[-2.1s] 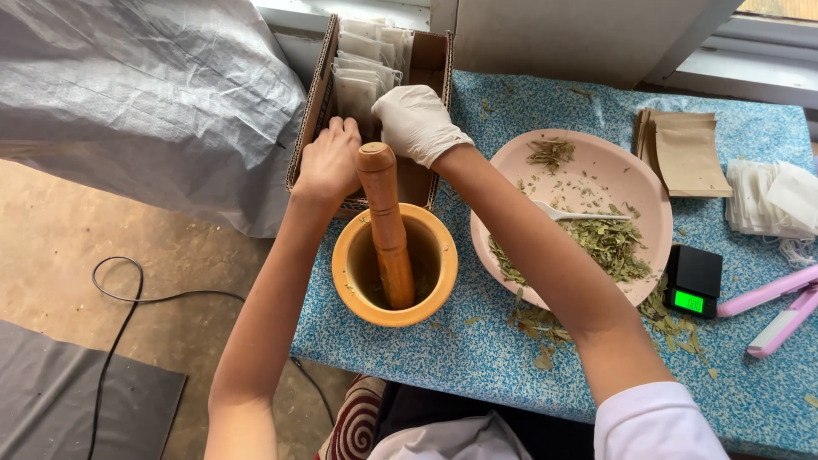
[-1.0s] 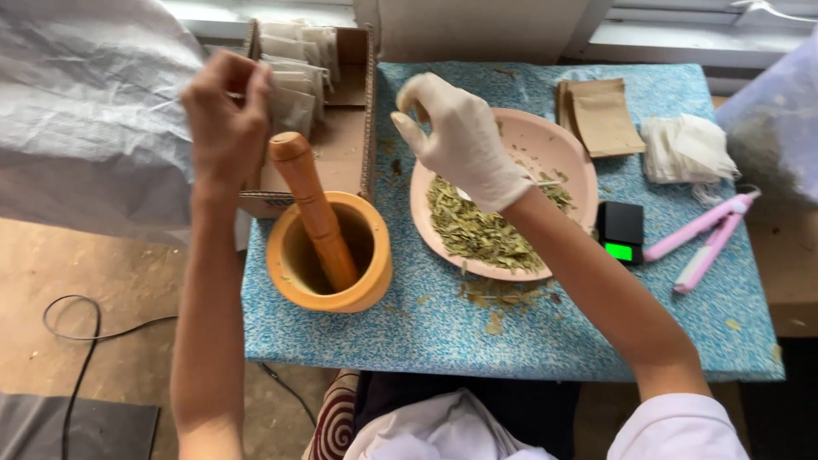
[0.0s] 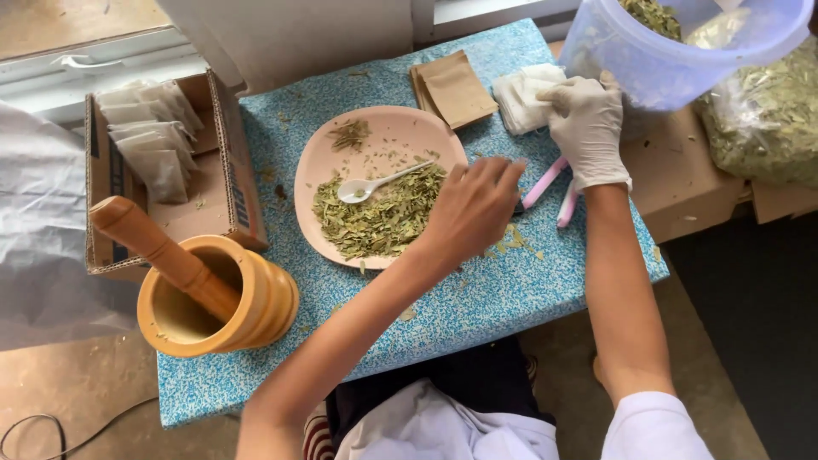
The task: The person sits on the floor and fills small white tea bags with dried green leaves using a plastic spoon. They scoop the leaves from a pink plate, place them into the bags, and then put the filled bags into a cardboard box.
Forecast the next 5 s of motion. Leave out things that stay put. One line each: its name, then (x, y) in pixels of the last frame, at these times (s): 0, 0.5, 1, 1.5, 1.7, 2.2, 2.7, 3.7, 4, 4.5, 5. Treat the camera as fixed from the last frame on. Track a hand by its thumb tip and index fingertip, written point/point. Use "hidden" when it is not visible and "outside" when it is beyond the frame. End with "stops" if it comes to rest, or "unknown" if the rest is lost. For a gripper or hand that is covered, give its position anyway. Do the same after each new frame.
white tea bag: (542, 87) (558, 77) (490, 82) (355, 144) (370, 166) (375, 162) (372, 162) (368, 169) (380, 155) (369, 162) (380, 160)
left hand: (509, 191)/(519, 161) (560, 106)/(516, 47) (477, 93)/(473, 113) (349, 143)/(351, 165) (329, 166)/(324, 136) (360, 166)/(367, 170) (369, 171)/(364, 171) (360, 164)/(357, 159) (398, 180)/(368, 139) (377, 173)/(358, 155) (398, 178)/(367, 147)
right hand: (547, 105)/(539, 97) (588, 64)/(582, 60) (516, 86)/(545, 49) (366, 146)/(368, 154) (368, 166)/(372, 164) (381, 161)/(385, 159) (377, 167)/(371, 144) (371, 171)/(378, 181) (377, 158)/(390, 166) (382, 156)/(380, 160) (384, 148)/(381, 147)

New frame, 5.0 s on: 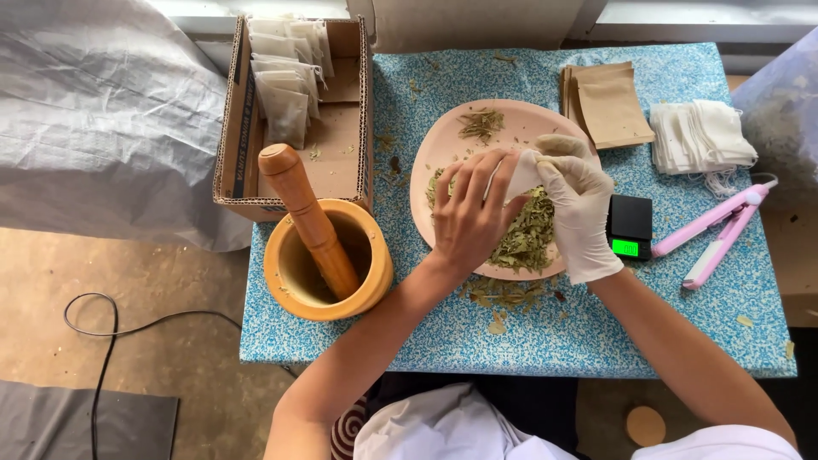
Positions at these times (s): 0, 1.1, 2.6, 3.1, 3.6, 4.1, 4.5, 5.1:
white tea bag: (524, 172) (461, 154) (486, 175) (494, 191) (492, 189) (484, 177) stops
white plastic spoon: hidden (499, 184) (585, 151) (595, 163) (541, 181) (547, 165) (545, 168) (579, 167)
left hand: (535, 196)/(514, 155) (473, 162)/(447, 142) (500, 181)/(481, 159) (501, 195)/(493, 174) (501, 197)/(490, 174) (496, 183)/(477, 156) stops
right hand: (534, 162)/(531, 160) (526, 185)/(529, 176) (620, 119)/(614, 120) (619, 129)/(613, 132) (551, 160)/(550, 169) (587, 126)/(564, 142) (575, 131)/(558, 147) (612, 115)/(589, 142)

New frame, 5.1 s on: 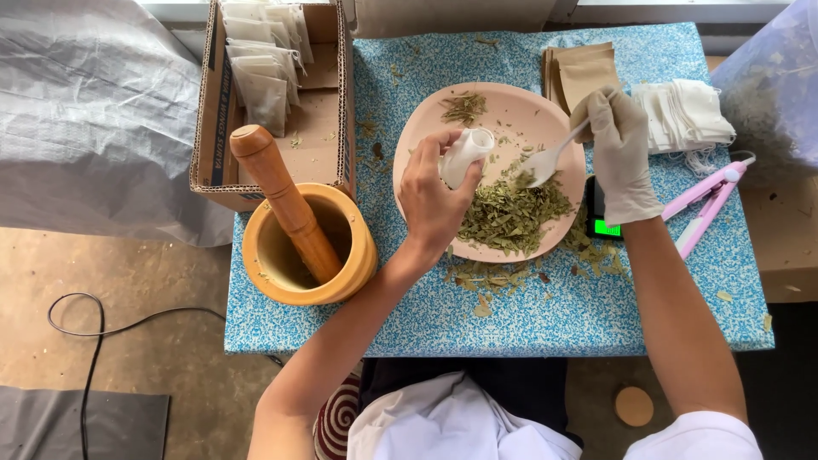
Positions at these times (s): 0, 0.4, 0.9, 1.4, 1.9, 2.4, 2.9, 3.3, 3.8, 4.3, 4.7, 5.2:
white tea bag: (467, 155) (466, 154) (466, 155) (465, 155) (467, 158) (463, 162) (454, 150) (442, 144) (449, 147) (454, 150) (464, 153) (465, 158)
white plastic spoon: (562, 144) (533, 153) (532, 147) (513, 165) (565, 117) (522, 149) (527, 133) (537, 134) (529, 147) (525, 152) (563, 123) (547, 128)
left hand: (479, 163)/(458, 137) (479, 162)/(459, 136) (480, 163)/(458, 137) (480, 163)/(458, 137) (481, 168)/(462, 139) (482, 170)/(463, 140) (468, 152)/(451, 126) (455, 145)/(439, 121) (465, 152)/(449, 125) (468, 158)/(447, 125) (478, 165)/(458, 128) (481, 168)/(463, 129)
right hand: (595, 92)/(573, 120) (562, 106)/(544, 131) (564, 102)/(546, 123) (527, 125)/(517, 150) (618, 80)/(590, 102) (544, 138)/(536, 148) (569, 104)/(551, 117) (574, 97)/(553, 118) (561, 106)/(540, 122) (549, 109)/(535, 126) (613, 86)/(582, 104) (595, 102)/(566, 121)

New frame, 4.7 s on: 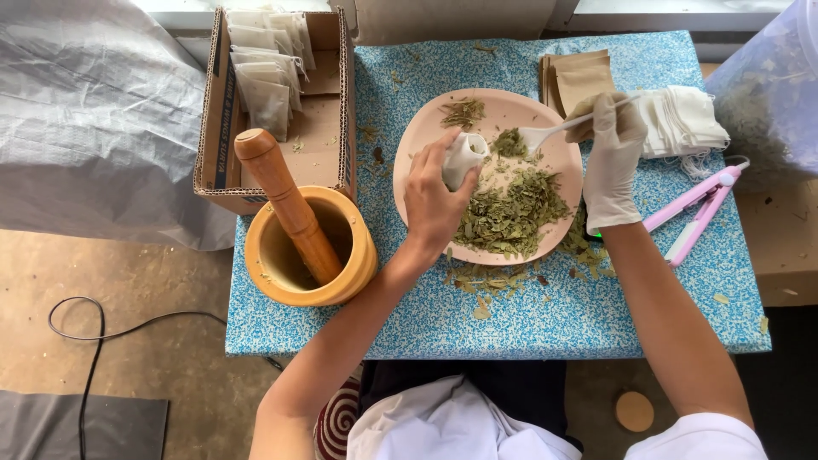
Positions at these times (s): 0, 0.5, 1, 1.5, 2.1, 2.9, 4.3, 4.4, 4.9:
white tea bag: (463, 157) (464, 161) (462, 162) (452, 153) (448, 147) (449, 149) (462, 160) stops
white plastic spoon: (560, 128) (544, 132) (533, 133) (525, 141) (516, 145) (503, 163) (540, 135) stops
left hand: (477, 169)/(456, 132) (480, 171)/(462, 133) (479, 171)/(459, 133) (472, 159)/(447, 125) (467, 157)/(436, 122) (470, 157)/(439, 123) (481, 171)/(458, 136) stops
right hand: (608, 91)/(578, 109) (590, 107)/(563, 125) (573, 122)/(552, 126) (567, 109)/(547, 123) (547, 112)/(532, 125) (523, 134)/(516, 144) (588, 127)/(565, 128) stops

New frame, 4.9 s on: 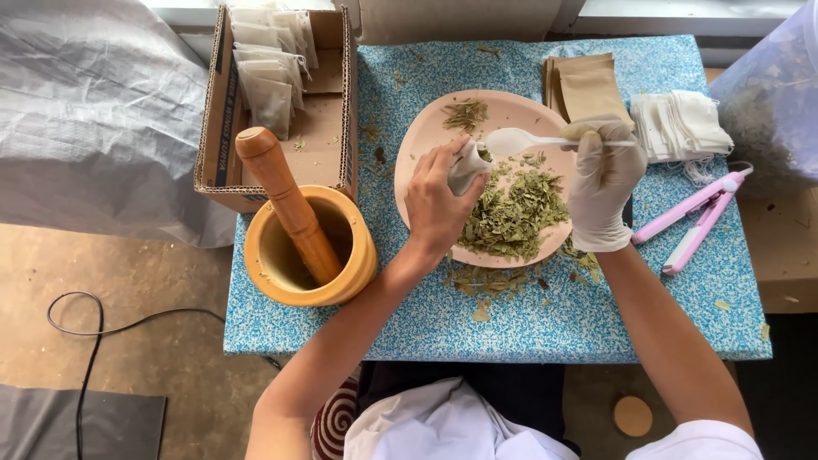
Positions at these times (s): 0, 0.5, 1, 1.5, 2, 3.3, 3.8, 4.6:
white tea bag: (468, 166) (466, 163) (464, 161) (447, 147) (443, 147) (468, 161) (467, 163) (473, 165)
white plastic spoon: (542, 141) (526, 159) (514, 171) (498, 175) (500, 162) (551, 128) (543, 129) (518, 157)
left hand: (483, 175)/(464, 140) (481, 172)/(461, 136) (482, 171)/(460, 134) (462, 154)/(432, 125) (461, 152)/(430, 123) (487, 173)/(467, 140) (486, 175)/(466, 139) (469, 152)/(489, 142)
right hand: (592, 131)/(564, 133) (562, 116)/(541, 137) (534, 131)/(525, 152) (519, 139)/(511, 154) (514, 141)/(513, 146) (615, 100)/(585, 117) (597, 107)/(570, 122) (522, 146)/(544, 120)

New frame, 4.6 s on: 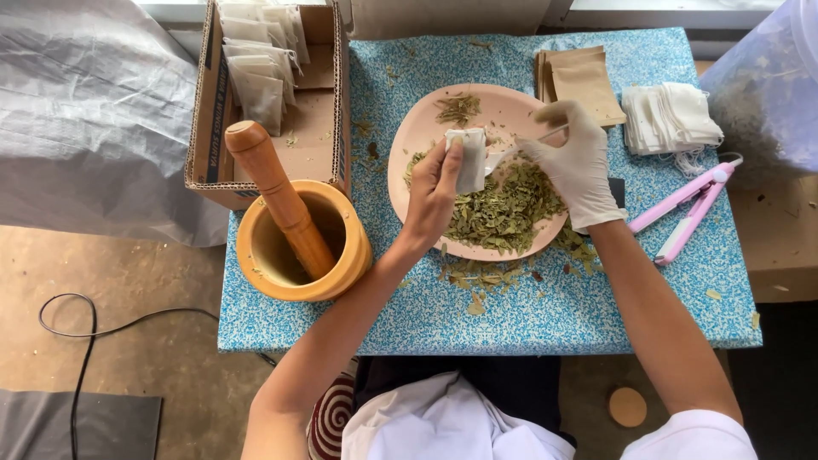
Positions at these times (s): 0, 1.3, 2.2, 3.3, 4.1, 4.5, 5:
white tea bag: (467, 160) (490, 145) (489, 151) (489, 152) (480, 135) (458, 137) (451, 140)
left hand: (462, 146)/(482, 136) (472, 154)/(475, 147) (498, 167)/(490, 148) (492, 165)/(492, 170) (480, 159)/(473, 145) (438, 136)/(448, 132) (440, 134)/(440, 133)
right hand: (515, 140)/(536, 114) (502, 139)/(509, 139) (495, 148)/(506, 141) (507, 142)/(512, 132) (532, 122)/(526, 120) (515, 158)/(512, 147) (522, 140)/(513, 132)

